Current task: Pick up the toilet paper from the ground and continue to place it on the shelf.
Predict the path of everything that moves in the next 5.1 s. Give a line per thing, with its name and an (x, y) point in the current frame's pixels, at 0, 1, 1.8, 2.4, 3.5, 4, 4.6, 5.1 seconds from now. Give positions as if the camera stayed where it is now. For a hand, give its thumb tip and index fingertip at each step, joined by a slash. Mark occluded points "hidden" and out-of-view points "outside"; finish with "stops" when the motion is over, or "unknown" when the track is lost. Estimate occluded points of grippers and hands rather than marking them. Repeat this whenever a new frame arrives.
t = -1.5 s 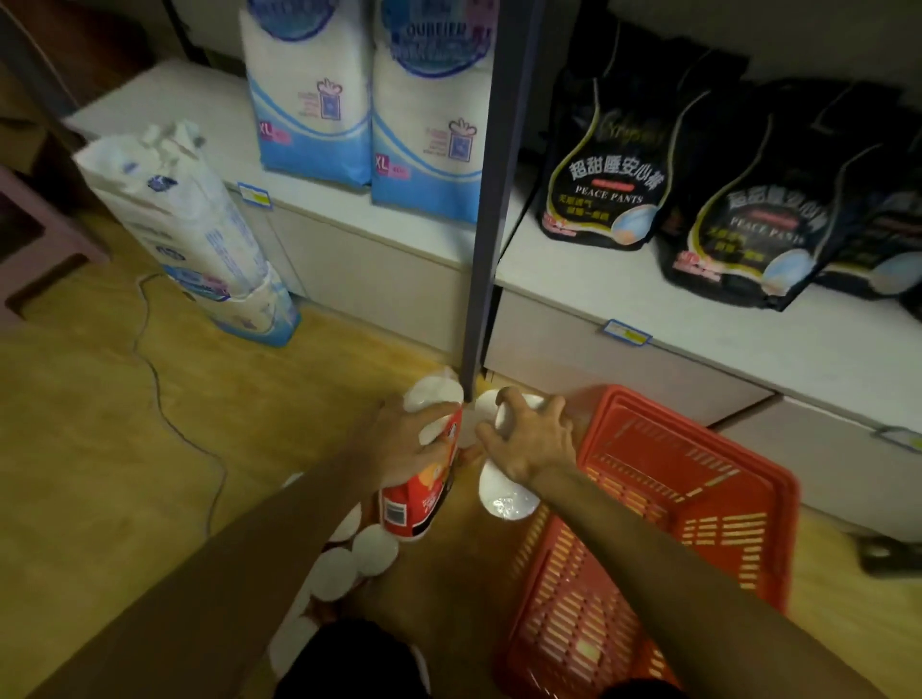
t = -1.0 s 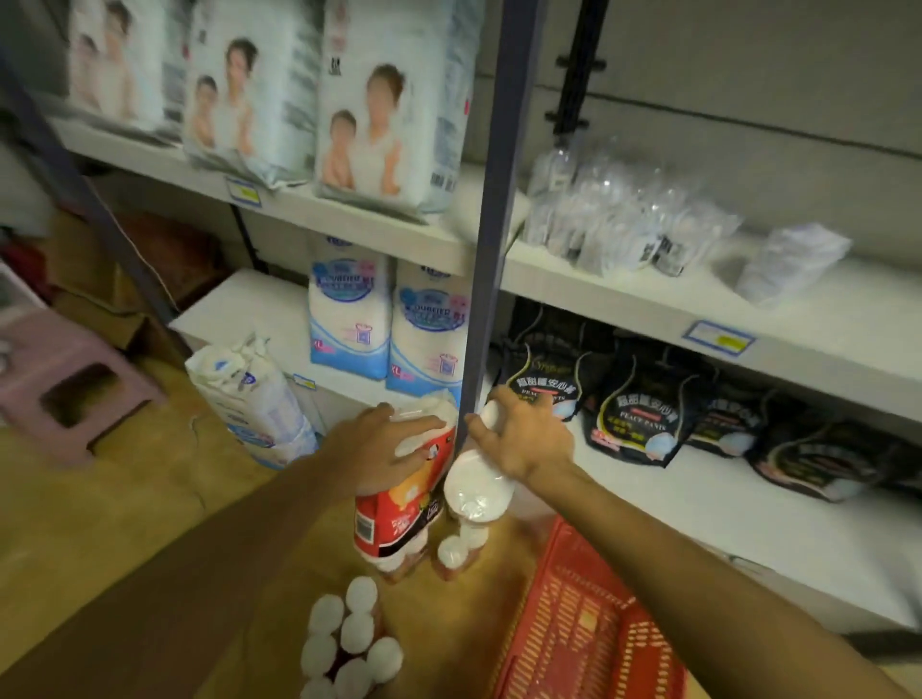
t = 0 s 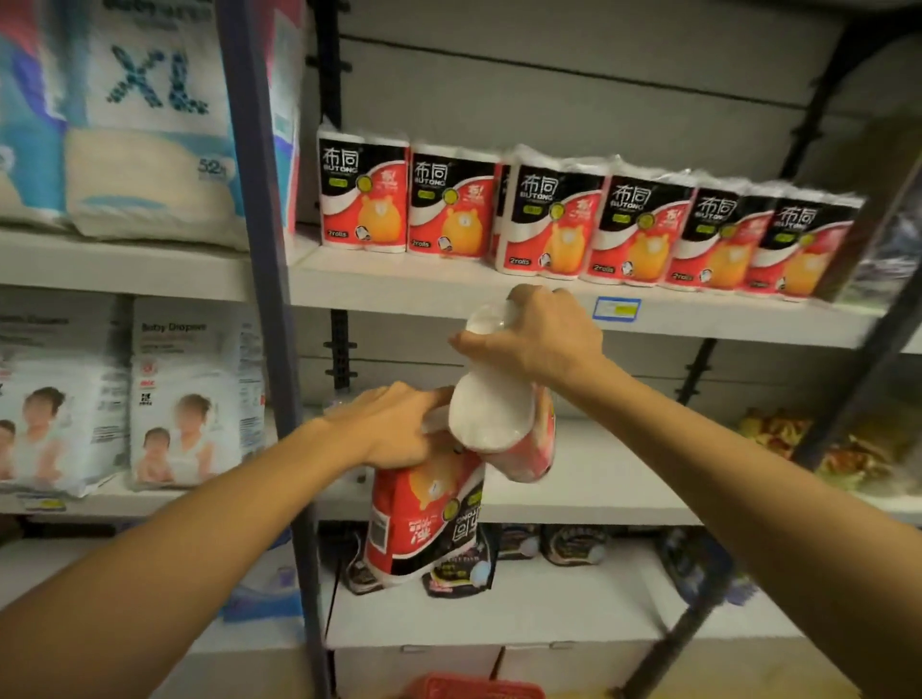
red and black toilet paper pack: (507, 408) (577, 359) (570, 120) (453, 175) (452, 195) (463, 208) stops
red and black toilet paper pack: (426, 503) (522, 455) (498, 323) (416, 318) (395, 236) (420, 185) (358, 163) (360, 192)
left hand: (456, 442)/(468, 414) (531, 379)/(511, 387) (464, 258)/(458, 227) (383, 251)/(382, 236) (334, 180)/(343, 176) (369, 182)/(342, 152) (364, 238)/(368, 249) (361, 228)/(366, 237)
right hand: (455, 331)/(504, 322) (591, 300)/(608, 293) (545, 164)/(609, 22) (415, 211)/(399, 135) (453, 145)/(458, 137) (428, 168)/(447, 174) (360, 161)/(359, 85) (354, 182)/(349, 122)

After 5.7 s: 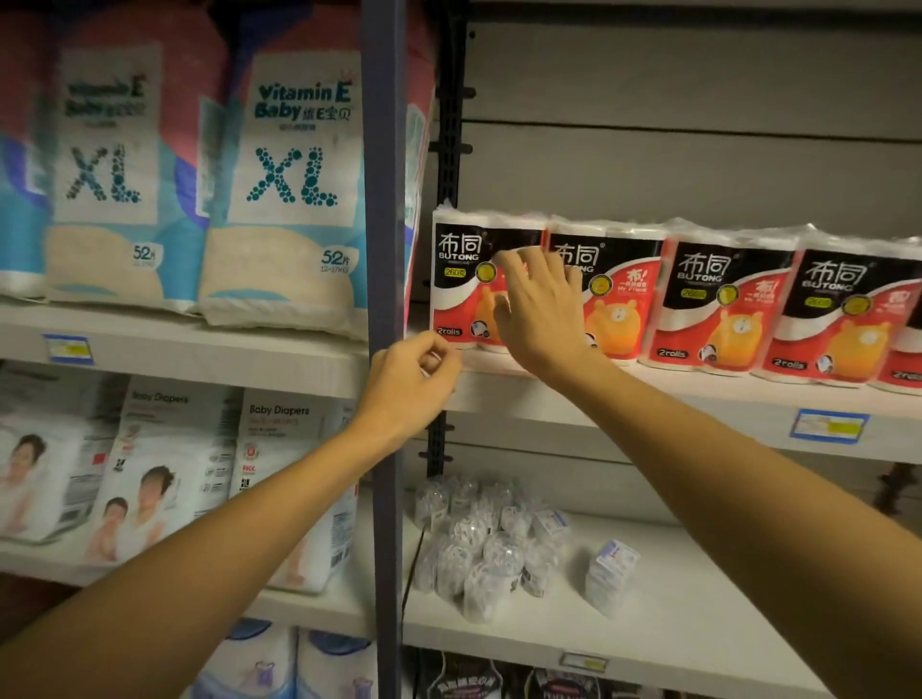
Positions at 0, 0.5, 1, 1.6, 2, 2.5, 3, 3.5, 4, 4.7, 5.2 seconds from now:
red and black toilet paper pack: hidden hidden outside outside outside outside outside outside outside (524, 557) (797, 479)
red and black toilet paper pack: hidden hidden outside outside outside outside outside outside outside (318, 564) (384, 588)
left hand: (454, 351)/(459, 364) (480, 518)/(485, 546) outside outside outside outside outside outside outside (383, 499)/(391, 455) (467, 514)/(464, 467)
right hand: (509, 295)/(502, 257) (600, 476)/(604, 464) outside outside outside outside outside outside outside/(342, 676) (459, 483)/(450, 390) (686, 362)/(736, 293)

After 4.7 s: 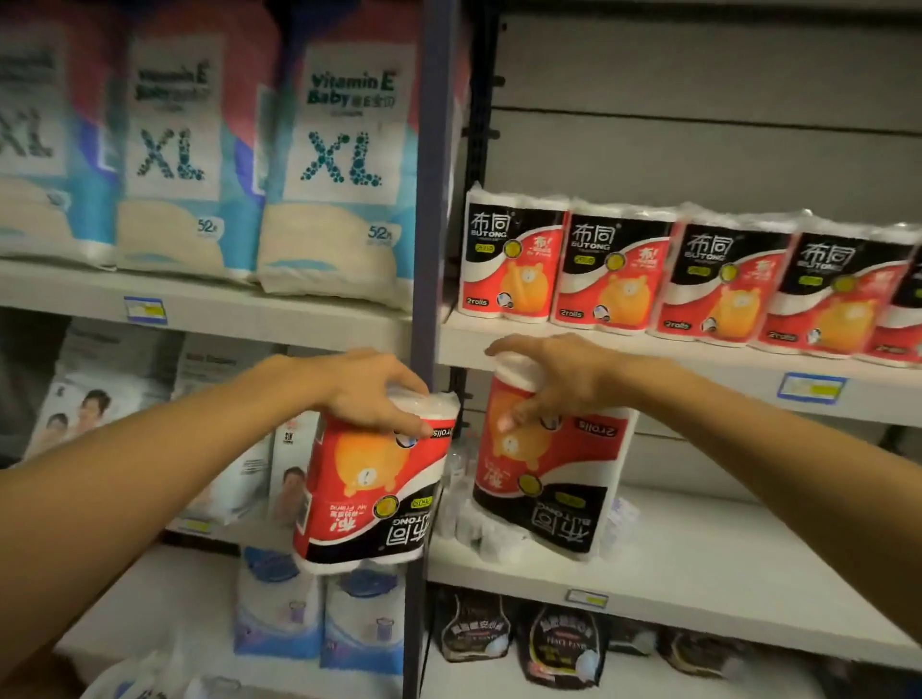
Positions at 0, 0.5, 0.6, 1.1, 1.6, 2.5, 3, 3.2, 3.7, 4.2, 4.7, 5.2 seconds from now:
red and black toilet paper pack: (553, 458) (727, 369) (771, 352) (754, 320) (602, 226) (482, 246) (506, 239) stops
red and black toilet paper pack: (376, 483) (432, 501) (455, 504) (503, 505) (455, 462) (418, 455) (453, 435) (483, 379) (581, 291) (710, 243) (620, 276) (615, 274)
left hand: (432, 429)/(434, 399) (502, 440)/(496, 410) (526, 446)/(515, 415) (573, 451)/(553, 414) (500, 405)/(489, 367) (449, 403)/(456, 363) (468, 373)/(472, 343) (470, 314)/(467, 293) (512, 261)/(505, 256) (507, 328)/(515, 315) (501, 345)/(512, 336) (569, 289)/(583, 280)
right hand: (496, 417)/(485, 346) (686, 316)/(731, 264) (739, 288)/(794, 257) (707, 343)/(681, 358) (564, 284)/(598, 266) (502, 287)/(530, 278) (556, 298)/(586, 278) (609, 285)/(622, 286) (617, 287)/(629, 291) (741, 212)/(767, 147) (649, 252)/(642, 210) (614, 245)/(634, 197)

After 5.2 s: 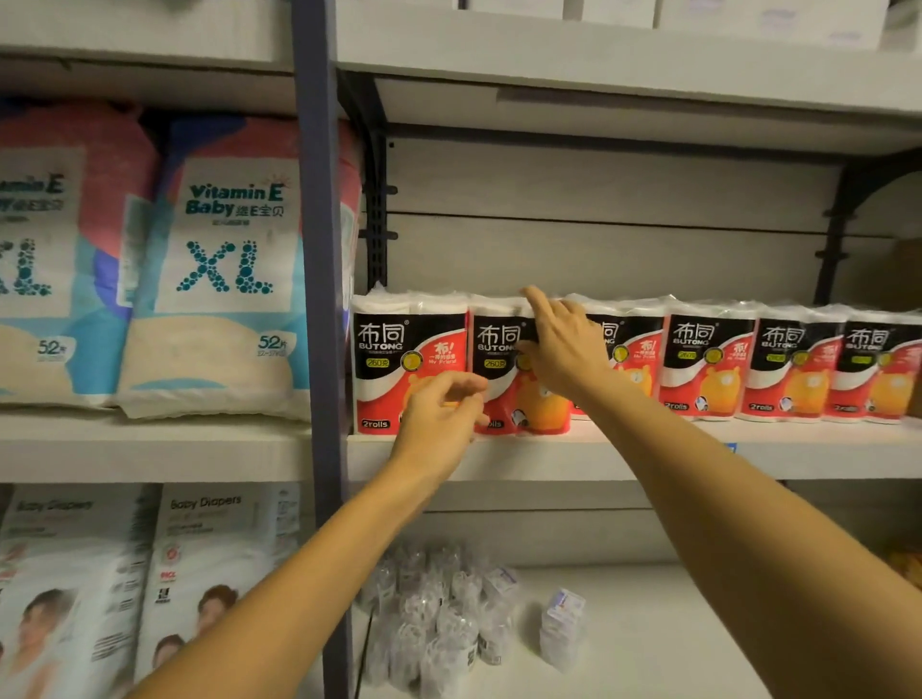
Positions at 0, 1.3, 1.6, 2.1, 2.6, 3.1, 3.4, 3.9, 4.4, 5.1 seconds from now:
left hand: (475, 394)/(488, 384) outside outside outside outside outside outside outside outside (394, 656)/(392, 596)
right hand: (514, 340)/(526, 295) outside outside outside outside outside outside outside outside (567, 598)/(594, 558)

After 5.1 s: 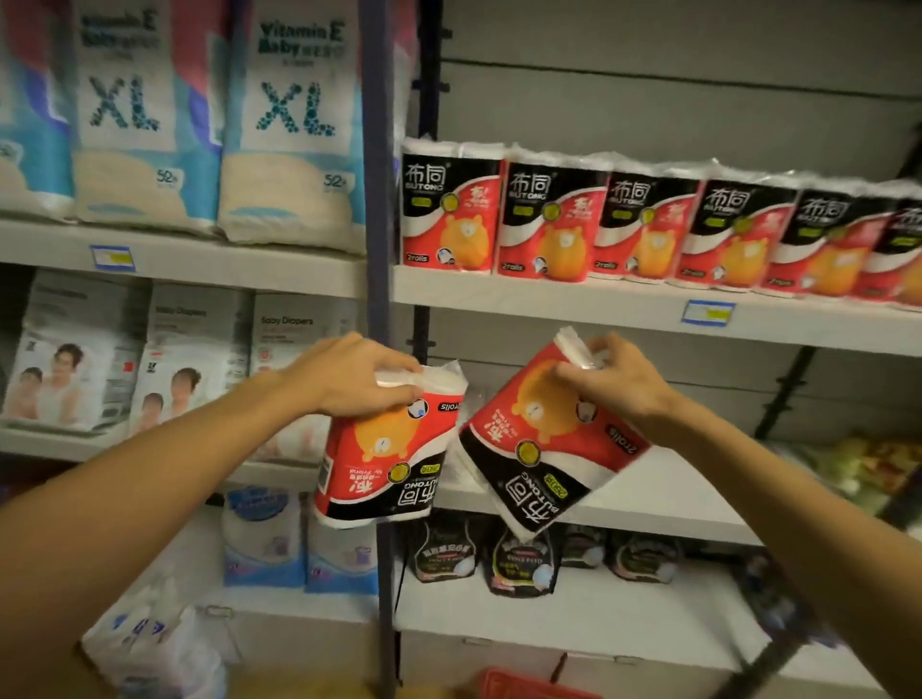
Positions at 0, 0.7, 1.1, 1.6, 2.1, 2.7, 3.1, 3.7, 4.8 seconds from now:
red and black toilet paper pack: (552, 435) (691, 314) (686, 310) (743, 214) (667, 211) (652, 227) (644, 225) stops
red and black toilet paper pack: (389, 450) (585, 412) (554, 372) (557, 347) (582, 334) (598, 334) (635, 302) (768, 250) (840, 218)
left hand: (422, 387)/(424, 362) (599, 350)/(580, 328) (583, 317)/(564, 305) (574, 291)/(570, 281) (593, 279)/(595, 271) (611, 280)/(603, 273) (604, 238)/(606, 238) (709, 228)/(695, 211) (721, 249)/(710, 245)
right hand: (546, 368)/(577, 355) (758, 336)/(750, 339) (704, 324)/(684, 325) (740, 230)/(778, 229) (671, 237)/(698, 216) (660, 252)/(688, 233) (709, 235)/(724, 238) (801, 235)/(806, 235) (835, 218)/(862, 164)

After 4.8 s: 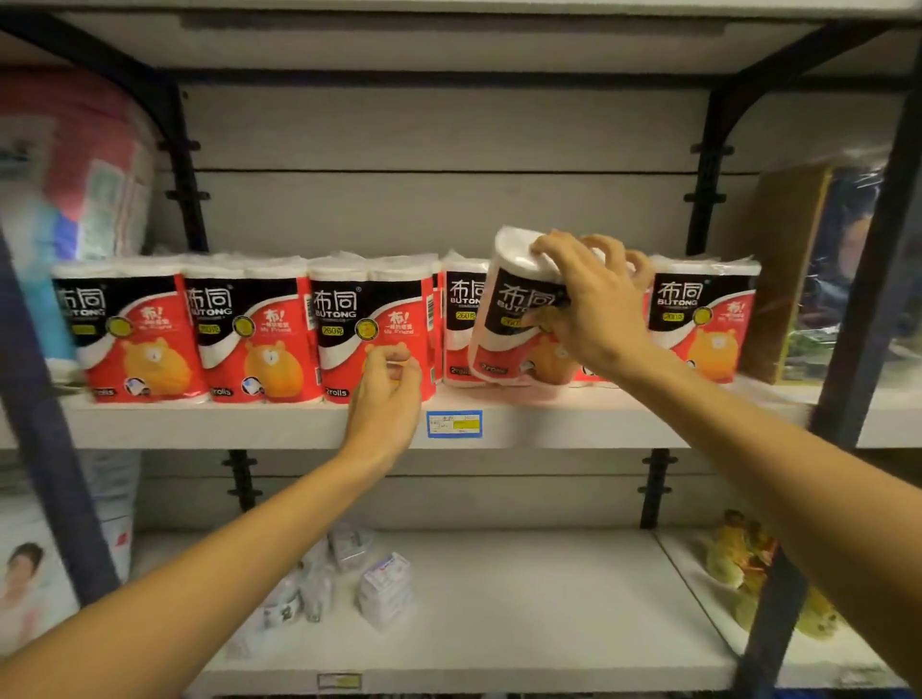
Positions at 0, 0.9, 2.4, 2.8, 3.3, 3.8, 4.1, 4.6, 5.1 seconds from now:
red and black toilet paper pack: (540, 310) (492, 330) hidden hidden hidden hidden hidden hidden hidden
left hand: (413, 357)/(412, 351) (415, 394)/(418, 383) outside outside outside outside outside unknown
right hand: (529, 311)/(535, 253) (485, 326)/(491, 283) outside outside outside outside outside outside outside

